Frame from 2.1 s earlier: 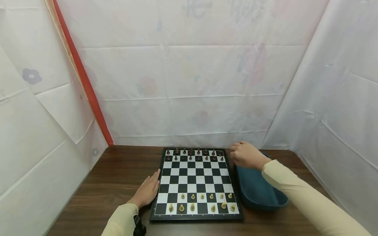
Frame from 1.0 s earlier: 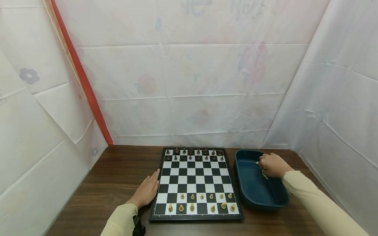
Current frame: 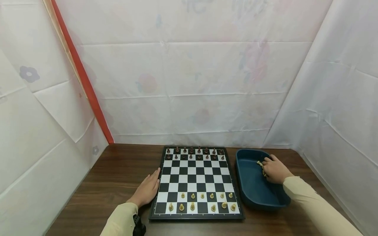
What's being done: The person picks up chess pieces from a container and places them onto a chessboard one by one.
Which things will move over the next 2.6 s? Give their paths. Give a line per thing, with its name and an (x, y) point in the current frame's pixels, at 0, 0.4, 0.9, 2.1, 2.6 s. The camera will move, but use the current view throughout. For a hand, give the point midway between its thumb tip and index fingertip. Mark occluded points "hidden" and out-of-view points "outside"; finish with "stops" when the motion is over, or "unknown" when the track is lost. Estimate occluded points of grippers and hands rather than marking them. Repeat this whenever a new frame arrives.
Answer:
gold chess pawn: (265, 175) (265, 175) (262, 173) (230, 173) hidden
right hand: (264, 176) (263, 175) (259, 173) (226, 172) unknown

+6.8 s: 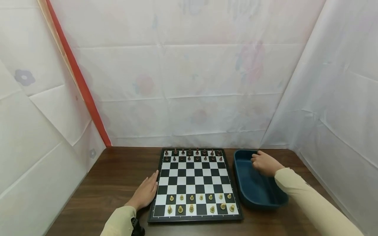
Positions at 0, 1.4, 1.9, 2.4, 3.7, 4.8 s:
tall gold chess king: hidden hidden hidden (246, 165) (209, 196) hidden
right hand: (252, 169) (254, 169) (252, 168) (241, 168) (205, 199) unknown

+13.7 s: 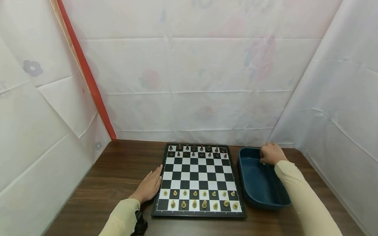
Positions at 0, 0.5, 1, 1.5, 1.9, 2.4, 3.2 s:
gold chess rook: (263, 163) (262, 161) (261, 161) (261, 162) (260, 162) (256, 159) hidden

